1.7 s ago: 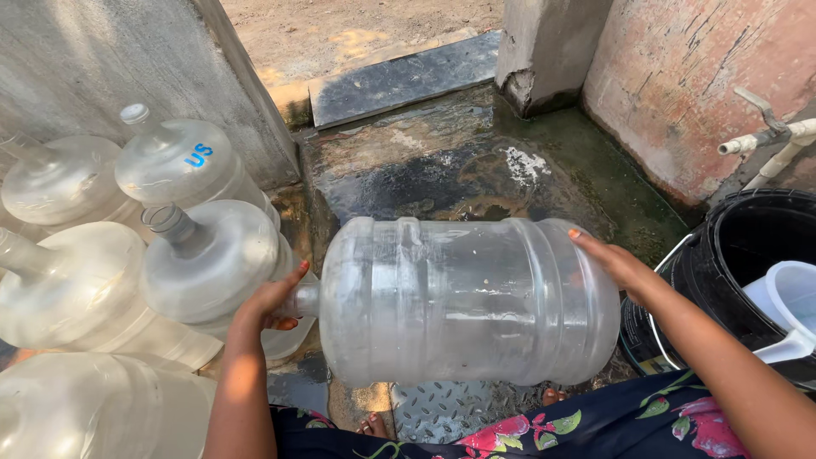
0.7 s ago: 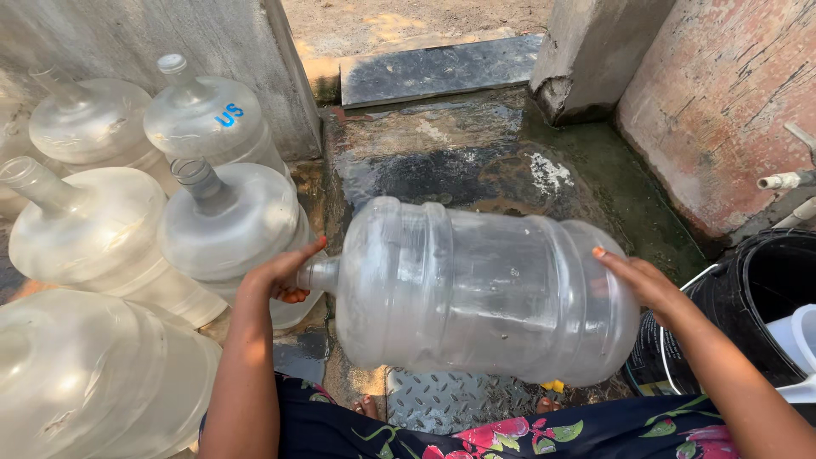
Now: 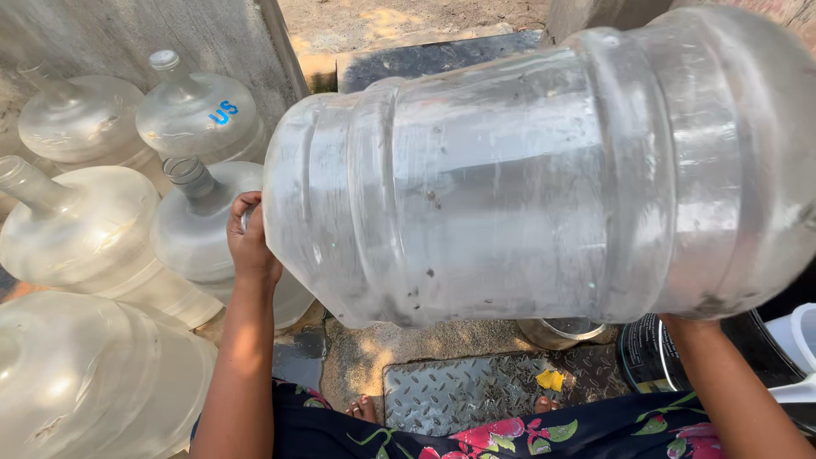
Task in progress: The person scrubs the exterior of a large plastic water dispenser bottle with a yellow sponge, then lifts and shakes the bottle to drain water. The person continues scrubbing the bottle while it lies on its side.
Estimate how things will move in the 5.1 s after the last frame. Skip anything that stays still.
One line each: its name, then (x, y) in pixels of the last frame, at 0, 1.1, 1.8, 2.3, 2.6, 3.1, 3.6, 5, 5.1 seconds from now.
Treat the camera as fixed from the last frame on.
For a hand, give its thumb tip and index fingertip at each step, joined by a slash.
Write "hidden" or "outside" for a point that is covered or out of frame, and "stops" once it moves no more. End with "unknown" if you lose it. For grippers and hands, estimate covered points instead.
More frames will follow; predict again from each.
large clear plastic water bottle: (510, 191) (511, 182) (496, 162) (496, 198) (461, 299) (521, 189) (474, 301) (493, 190) (522, 153)
left hand: (268, 198)/(268, 196) (251, 195)/(258, 191) (258, 207)/(250, 173) (267, 196)/(296, 204) (306, 227)/(300, 255) (246, 202)/(256, 192) (319, 246)/(317, 273) (258, 206)/(261, 188) (244, 214)/(242, 183)
right hand: (705, 228)/(669, 196) (724, 230)/(661, 198) (728, 242)/(686, 200) (739, 219)/(664, 191) (592, 258)/(584, 274) (741, 237)/(691, 197) (614, 248)/(598, 257) (703, 245)/(676, 215) (782, 241)/(723, 199)

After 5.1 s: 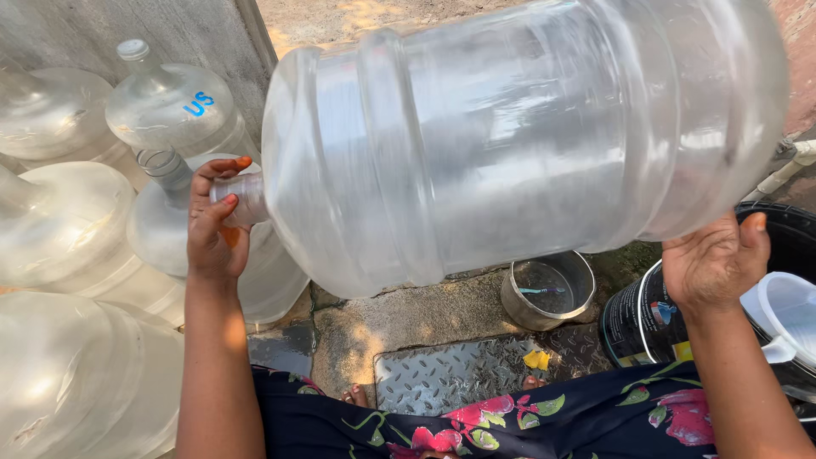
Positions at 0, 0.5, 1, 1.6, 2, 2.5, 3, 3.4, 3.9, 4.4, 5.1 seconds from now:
large clear plastic water bottle: (504, 140) (481, 206) (506, 168) (486, 233) (480, 212) (493, 149) (483, 270) (495, 156) (467, 272) (503, 140) (455, 278)
left hand: (228, 207)/(225, 176) (262, 205)/(287, 204) (250, 201)/(258, 185) (290, 207)/(298, 219) (290, 214)/(289, 207) (274, 199)/(289, 198) (324, 225)/(322, 255) (237, 190)/(234, 182) (297, 217)/(296, 246) (232, 191)/(235, 171) (301, 222)/(296, 251)
right hand: (753, 221)/(698, 183) (726, 218)/(635, 195) (705, 229)/(685, 200) (655, 207)/(620, 216) (622, 231)/(635, 200) (708, 205)/(674, 168) (606, 224)/(611, 247) (709, 209)/(670, 161) (596, 218)/(586, 228) (748, 203)/(696, 165) (588, 229)/(578, 245)

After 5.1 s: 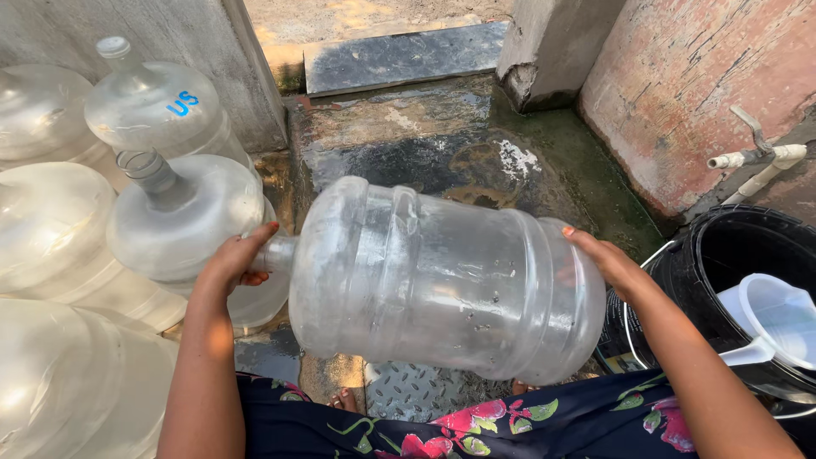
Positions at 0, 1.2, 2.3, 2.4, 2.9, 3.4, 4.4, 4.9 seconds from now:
large clear plastic water bottle: (440, 280) (448, 235) (448, 210) (461, 145) (454, 213) (460, 173) (472, 156) (471, 187)
left hand: (279, 223)/(274, 253) (251, 209)/(254, 207) (245, 202)/(243, 199) (212, 206)/(202, 182) (218, 197)/(257, 218) (236, 198)/(233, 183) (232, 192)/(220, 170) (213, 188)/(254, 205)
right hand: (573, 231)/(563, 246) (615, 218)/(598, 220) (610, 223)/(601, 204) (684, 217)/(638, 181) (651, 211)/(611, 197) (638, 223)/(634, 186) (671, 226)/(654, 191) (697, 210)/(623, 201)

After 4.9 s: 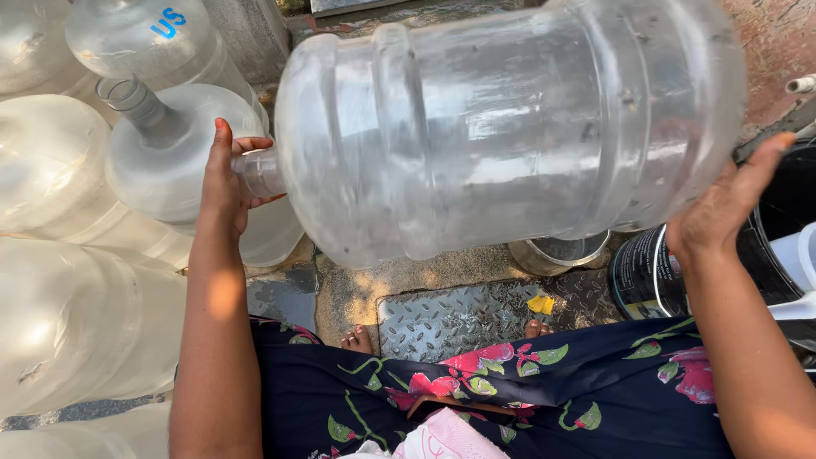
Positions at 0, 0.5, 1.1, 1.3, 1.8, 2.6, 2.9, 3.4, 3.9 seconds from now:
large clear plastic water bottle: (495, 130) (511, 112) (493, 165) (476, 240) (510, 132) (518, 118) (511, 137) (476, 230) (505, 109)
left hand: (219, 133)/(263, 152) (247, 142)/(242, 120) (258, 134)/(286, 163) (304, 175)/(297, 197) (225, 118)/(248, 105) (257, 139)/(256, 132) (260, 119)/(259, 108) (302, 176)/(280, 202) (251, 140)/(248, 130)
right hand: (759, 154)/(668, 146) (724, 164)/(721, 133) (670, 156)/(642, 166) (621, 182)/(611, 206) (779, 167)/(735, 113) (734, 177)/(702, 151) (776, 179)/(711, 144) (624, 167)/(605, 183) unknown

